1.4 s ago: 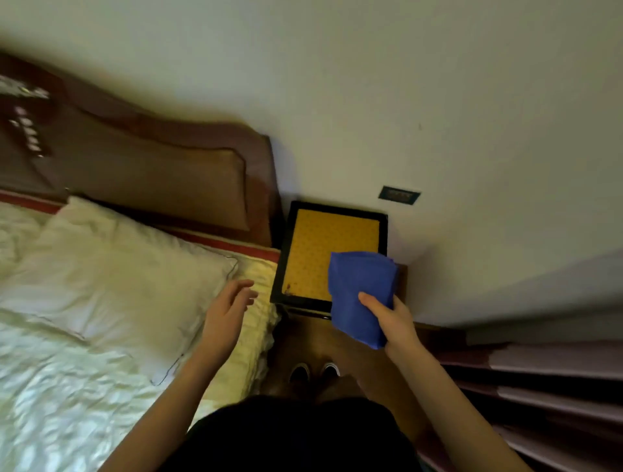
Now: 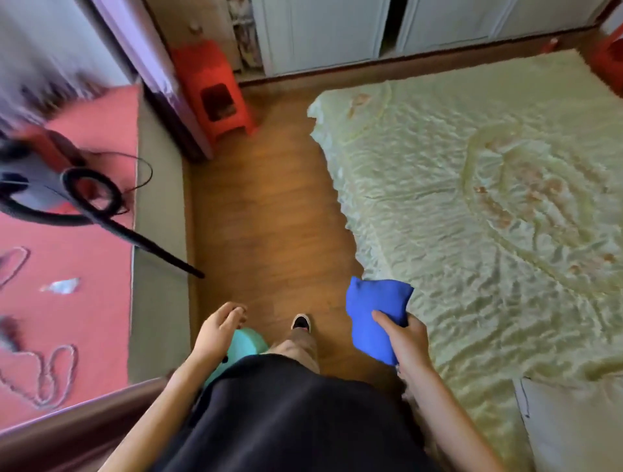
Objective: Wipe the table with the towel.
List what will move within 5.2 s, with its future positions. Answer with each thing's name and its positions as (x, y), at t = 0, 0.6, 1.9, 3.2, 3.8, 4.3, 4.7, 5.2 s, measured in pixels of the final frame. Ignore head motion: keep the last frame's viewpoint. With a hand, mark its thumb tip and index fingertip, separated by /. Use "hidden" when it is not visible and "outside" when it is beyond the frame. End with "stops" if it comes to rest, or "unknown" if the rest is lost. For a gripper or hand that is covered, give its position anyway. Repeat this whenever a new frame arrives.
blue towel: (377, 316) (353, 175) outside outside outside outside outside outside
left hand: (240, 311)/(249, 315) (224, 176)/(234, 181) outside outside outside outside outside outside
right hand: (373, 315)/(380, 319) (352, 172)/(356, 176) outside outside outside outside outside outside

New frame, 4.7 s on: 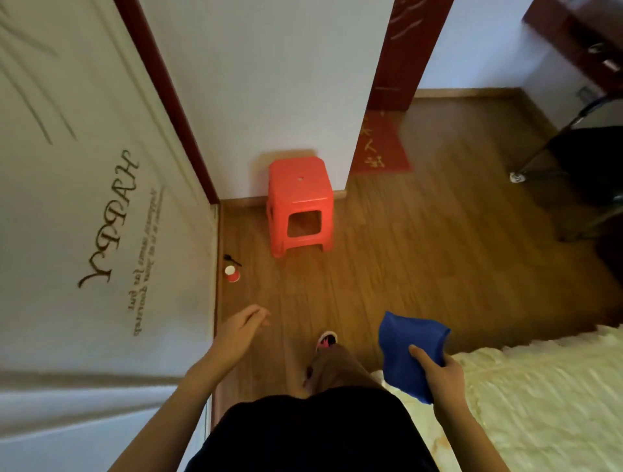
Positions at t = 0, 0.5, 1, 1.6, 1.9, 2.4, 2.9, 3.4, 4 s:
blue towel: (410, 352) (411, 218) (456, 149) (524, 128) (550, 92) (575, 65) (616, 57) outside outside
left hand: (263, 312)/(273, 316) (298, 200)/(306, 205) (359, 127)/(365, 129) (453, 86)/(456, 89) (477, 67)/(479, 74) (511, 43)/(512, 48) (557, 30)/(560, 32) (584, 19)/(586, 22) outside
right hand: (411, 347)/(417, 350) (412, 212)/(417, 218) (458, 144)/(462, 153) (529, 122)/(531, 131) (553, 87)/(556, 95) (579, 58)/(580, 70) (621, 53)/(622, 60) outside outside

